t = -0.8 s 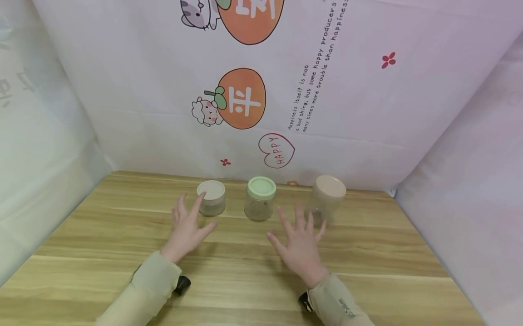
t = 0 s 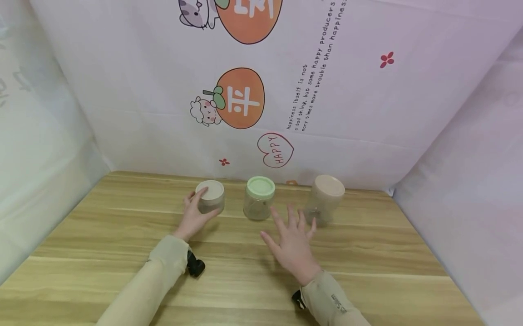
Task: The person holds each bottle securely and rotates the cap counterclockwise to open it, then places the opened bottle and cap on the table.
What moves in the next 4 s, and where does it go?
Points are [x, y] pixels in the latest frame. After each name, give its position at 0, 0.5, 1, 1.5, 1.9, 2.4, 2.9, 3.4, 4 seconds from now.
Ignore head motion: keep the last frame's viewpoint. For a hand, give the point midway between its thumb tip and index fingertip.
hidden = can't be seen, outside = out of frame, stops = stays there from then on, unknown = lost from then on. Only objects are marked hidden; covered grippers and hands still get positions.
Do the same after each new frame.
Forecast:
short clear jar: [211, 204] [211, 204] [210, 204] [213, 212] [213, 224] [214, 237] [214, 234] [218, 235] [219, 237]
beige lid: [210, 190] [209, 191] [209, 192] [212, 199] [212, 212] [217, 225] [222, 228] [228, 232] [229, 233]
left hand: [218, 198] [218, 197] [217, 199] [219, 205] [220, 217] [219, 226] [222, 232] [227, 233] [227, 235]
right hand: [271, 219] [267, 218] [255, 214] [247, 213] [244, 214] [245, 217] [244, 218] [243, 215] [230, 223]

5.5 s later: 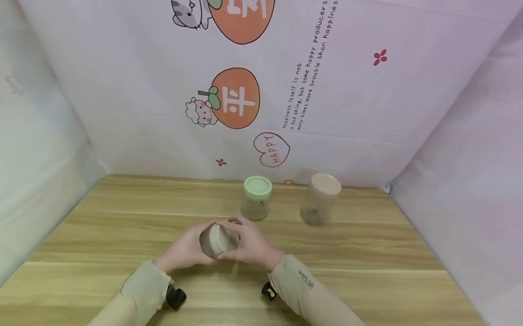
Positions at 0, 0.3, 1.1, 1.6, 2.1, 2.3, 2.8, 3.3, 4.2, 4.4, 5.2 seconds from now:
right hand: [222, 239] [226, 242] [232, 223] [225, 231] [227, 241] [229, 244] [232, 239] [227, 228] [227, 237] [226, 238] [229, 245]

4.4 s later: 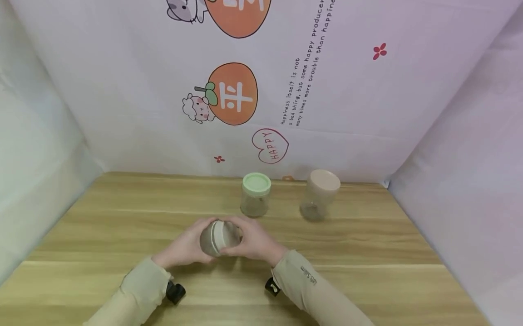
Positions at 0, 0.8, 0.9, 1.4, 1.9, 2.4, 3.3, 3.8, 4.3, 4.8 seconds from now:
short clear jar: [212, 239] [210, 238] [210, 237] [212, 237] [212, 237] [210, 237] [205, 238] [160, 219] [132, 221] [116, 227]
beige lid: [226, 236] [225, 235] [226, 234] [228, 233] [227, 233] [225, 233] [238, 233] [215, 245] [202, 246] [198, 247]
left hand: [223, 239] [223, 237] [224, 237] [223, 237] [223, 238] [224, 237] [211, 239] [170, 219] [143, 220] [125, 222]
right hand: [224, 236] [228, 243] [229, 241] [237, 231] [225, 223] [221, 234] [238, 234] [219, 248] [203, 247] [199, 249]

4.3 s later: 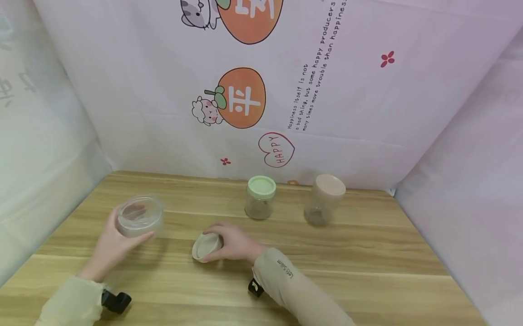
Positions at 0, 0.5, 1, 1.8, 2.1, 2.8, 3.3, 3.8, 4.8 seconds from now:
short clear jar: [140, 218] [125, 224] [128, 225] [151, 227] [170, 218] [194, 204] [197, 202] [202, 200] [204, 200]
left hand: [151, 218] [133, 219] [135, 218] [159, 225] [177, 217] [199, 204] [201, 200] [206, 199] [196, 197]
right hand: [208, 247] [204, 249] [203, 248] [221, 243] [238, 241] [274, 229] [276, 233] [276, 235] [278, 207]

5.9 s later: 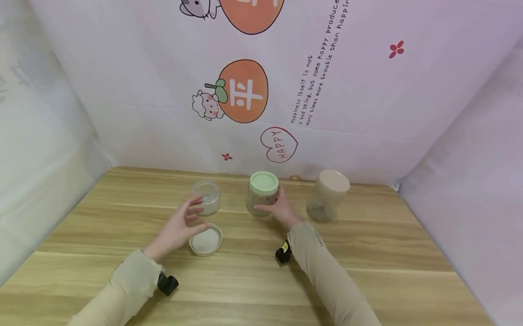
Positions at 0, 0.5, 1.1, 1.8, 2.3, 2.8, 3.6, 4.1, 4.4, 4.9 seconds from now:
medium clear jar: [261, 200] [261, 205] [264, 217] [261, 237] [257, 239] [254, 237] stops
light green lid: [264, 182] [263, 185] [259, 199] [250, 226] [242, 232] [241, 230] [240, 225] [239, 224] [238, 221] [238, 227]
left hand: [212, 211] [219, 212] [229, 206] [241, 221] [257, 230] [260, 225] [257, 217] [255, 217] [254, 213] [252, 228]
right hand: [270, 193] [267, 194] [269, 207] [263, 233] [257, 237] [253, 236] stops

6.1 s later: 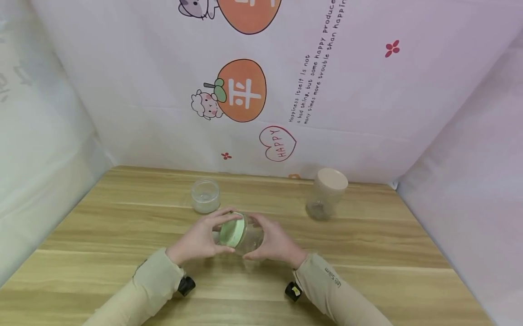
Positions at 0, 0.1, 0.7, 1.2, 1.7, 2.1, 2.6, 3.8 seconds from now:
medium clear jar: [248, 235] [249, 235] [250, 233] [253, 232] [260, 237] [270, 241] [306, 226] [317, 225]
light green lid: [233, 231] [233, 230] [233, 228] [235, 226] [240, 232] [241, 231] [266, 241] [269, 241]
left hand: [244, 235] [245, 232] [245, 218] [246, 235] [249, 235] [251, 230] [272, 237] [273, 242]
right hand: [249, 236] [250, 235] [253, 234] [255, 232] [261, 238] [278, 240] [312, 228] [321, 230]

